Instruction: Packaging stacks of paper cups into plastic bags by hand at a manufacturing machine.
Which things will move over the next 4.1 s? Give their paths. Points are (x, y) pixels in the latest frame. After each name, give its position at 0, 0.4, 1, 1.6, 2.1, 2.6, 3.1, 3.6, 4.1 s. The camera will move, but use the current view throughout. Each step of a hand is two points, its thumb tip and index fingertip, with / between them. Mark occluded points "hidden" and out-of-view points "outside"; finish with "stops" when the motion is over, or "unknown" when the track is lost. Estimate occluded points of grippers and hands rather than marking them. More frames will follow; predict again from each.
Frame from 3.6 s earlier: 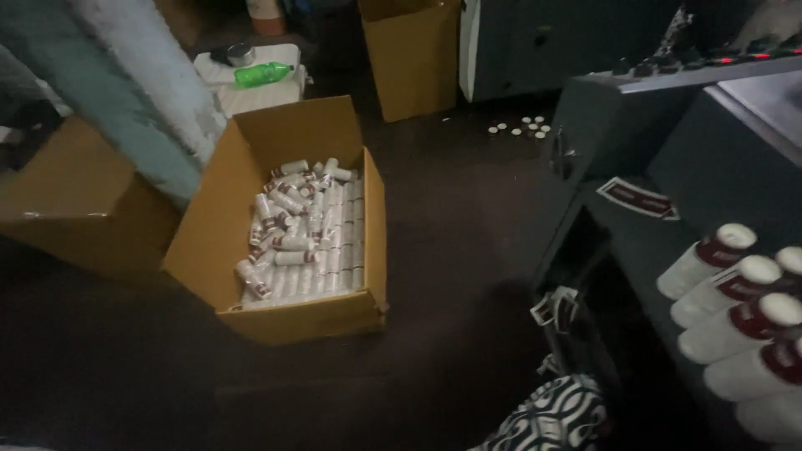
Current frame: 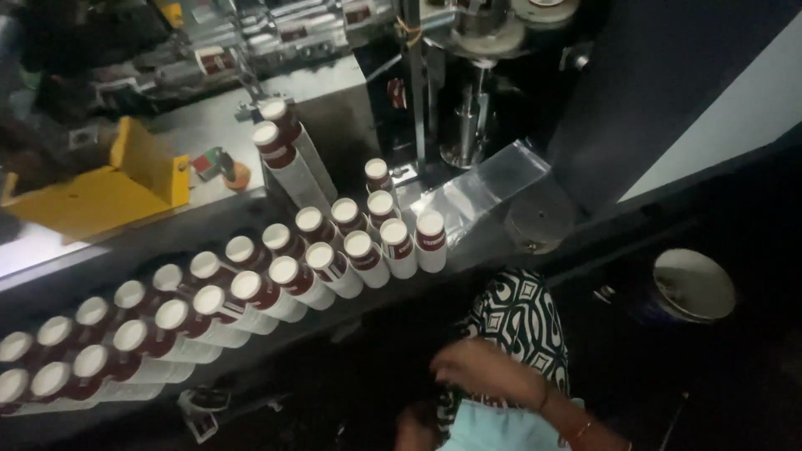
stack of paper cups: (431, 243) (431, 243) (431, 243) (431, 243) (431, 243) (431, 243) (431, 243) (431, 243) (435, 344)
clear plastic bag: (482, 188) (482, 188) (471, 190) (447, 324) (426, 364) (406, 364) (443, 400) (462, 272) (440, 346)
right hand: (440, 374)/(434, 368) (460, 222)/(460, 214) (452, 199)/(457, 198) (457, 344)/(456, 312) (440, 352)/(443, 301) (430, 353)/(417, 325) (456, 396)/(466, 399) (432, 225)/(432, 221) (440, 329)/(440, 322)

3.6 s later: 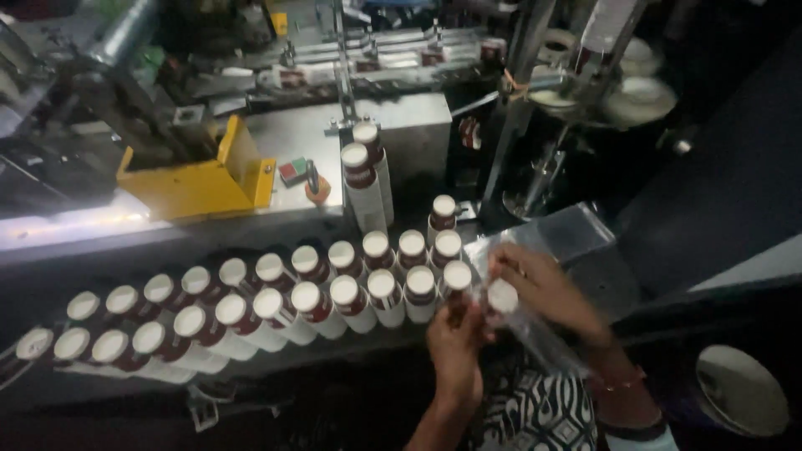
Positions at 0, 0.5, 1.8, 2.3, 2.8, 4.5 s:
stack of paper cups: (499, 307) (476, 394) hidden hidden hidden hidden
clear plastic bag: (520, 326) (477, 394) hidden hidden hidden hidden
clear plastic bag: hidden (554, 241) (554, 241) (554, 245) (545, 248) (456, 437)
left hand: (479, 307)/(480, 305) (457, 383)/(457, 374) unknown
right hand: (495, 269)/(495, 265) (479, 375)/(480, 368) (500, 268)/(504, 263) (537, 250)/(536, 241) (532, 244)/(535, 239) (469, 419)/(468, 422)

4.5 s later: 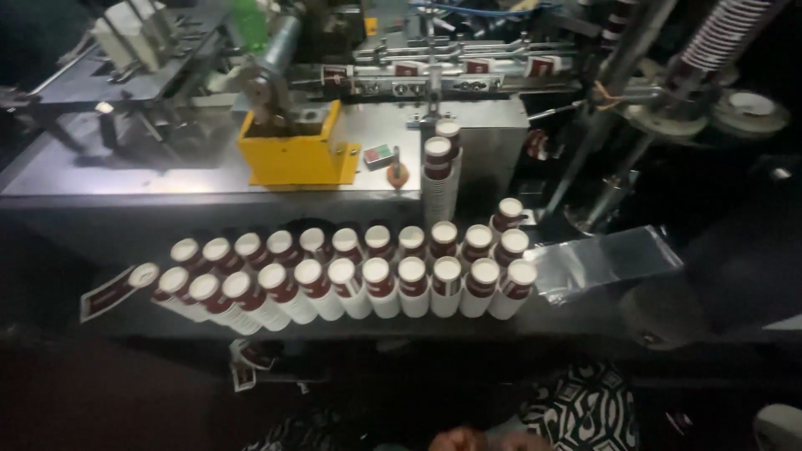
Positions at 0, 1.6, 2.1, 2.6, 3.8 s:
stack of paper cups: (514, 291) (476, 403) hidden hidden hidden
clear plastic bag: (489, 440) (478, 404) hidden hidden hidden
clear plastic bag: hidden (616, 257) (616, 257) (603, 258) (472, 439)
right hand: (502, 427)/(499, 430) (477, 402)/(464, 368) (548, 294)/(549, 289) (592, 248)/(597, 242) (478, 415)/(481, 416)

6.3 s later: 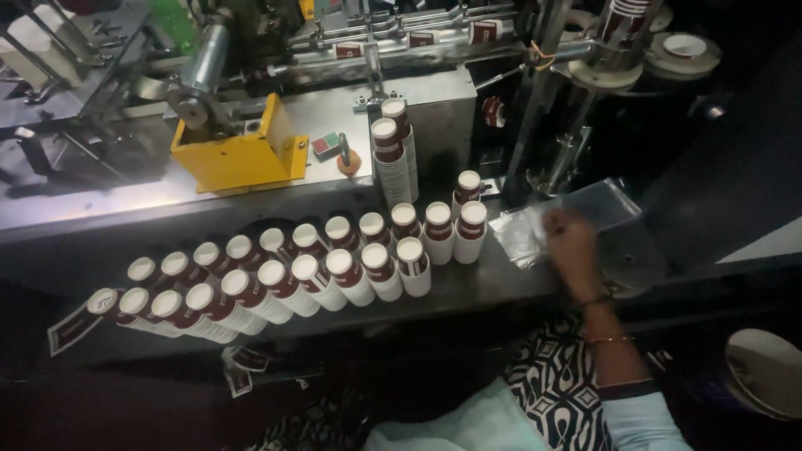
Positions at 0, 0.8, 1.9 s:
clear plastic bag: (564, 220) (416, 380) (421, 301)
left hand: (264, 431)/(259, 422) (427, 404)/(432, 386) (399, 281)/(400, 278)
right hand: (542, 220)/(550, 218) (447, 386)/(443, 338) (413, 252)/(411, 245)

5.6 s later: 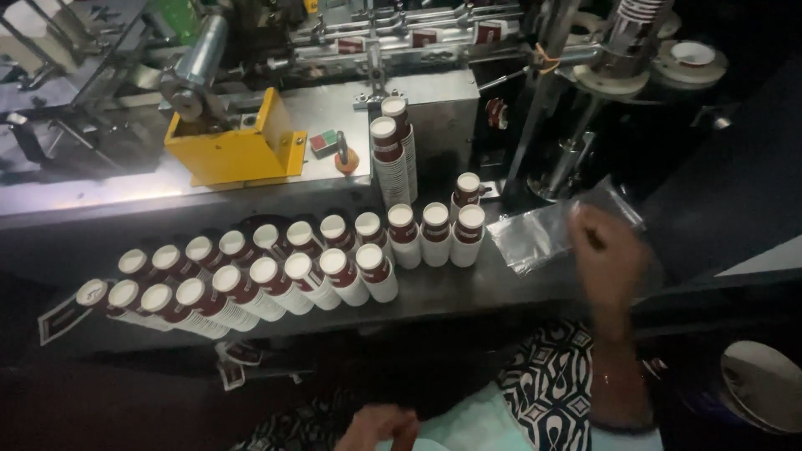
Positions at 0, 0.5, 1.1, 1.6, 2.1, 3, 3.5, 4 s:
stack of paper cups: (467, 237) (467, 237) (467, 237) (467, 237) (459, 380) (449, 387) hidden hidden
clear plastic bag: (595, 215) (433, 369) (446, 423) (470, 264) (458, 379) (450, 381) hidden hidden
clear plastic bag: hidden hidden hidden hidden (581, 227) (581, 227) (581, 227) (566, 216)
right hand: (562, 228)/(567, 219) (460, 377)/(464, 323) (457, 401)/(464, 409) (466, 199)/(468, 195) (470, 338)/(469, 332) (456, 375)/(452, 353) (484, 281)/(485, 278) (550, 208)/(552, 207)

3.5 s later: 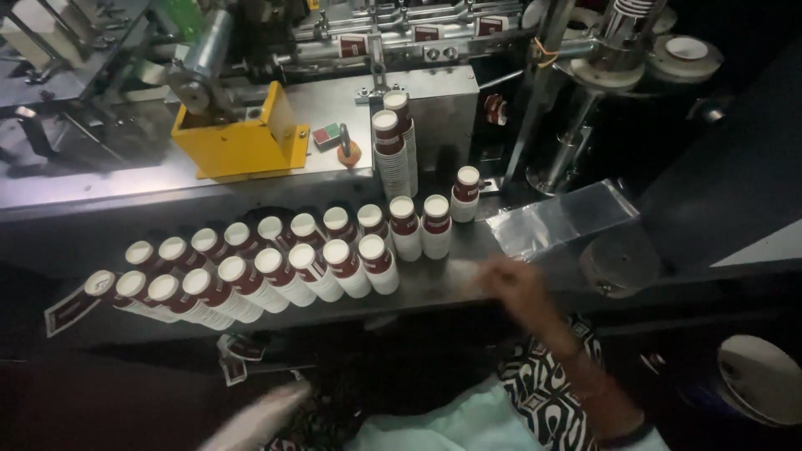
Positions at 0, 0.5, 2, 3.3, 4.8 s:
stack of paper cups: (378, 264) (378, 264) (378, 264) (394, 401) hidden
clear plastic bag: (561, 219) (559, 213) (404, 433) (379, 403) hidden
clear plastic bag: hidden hidden (556, 238) (556, 238) (565, 212)
right hand: (481, 279)/(482, 275) (545, 208)/(548, 207) (426, 408)/(430, 410) (404, 398)/(396, 374) (550, 203)/(553, 207)

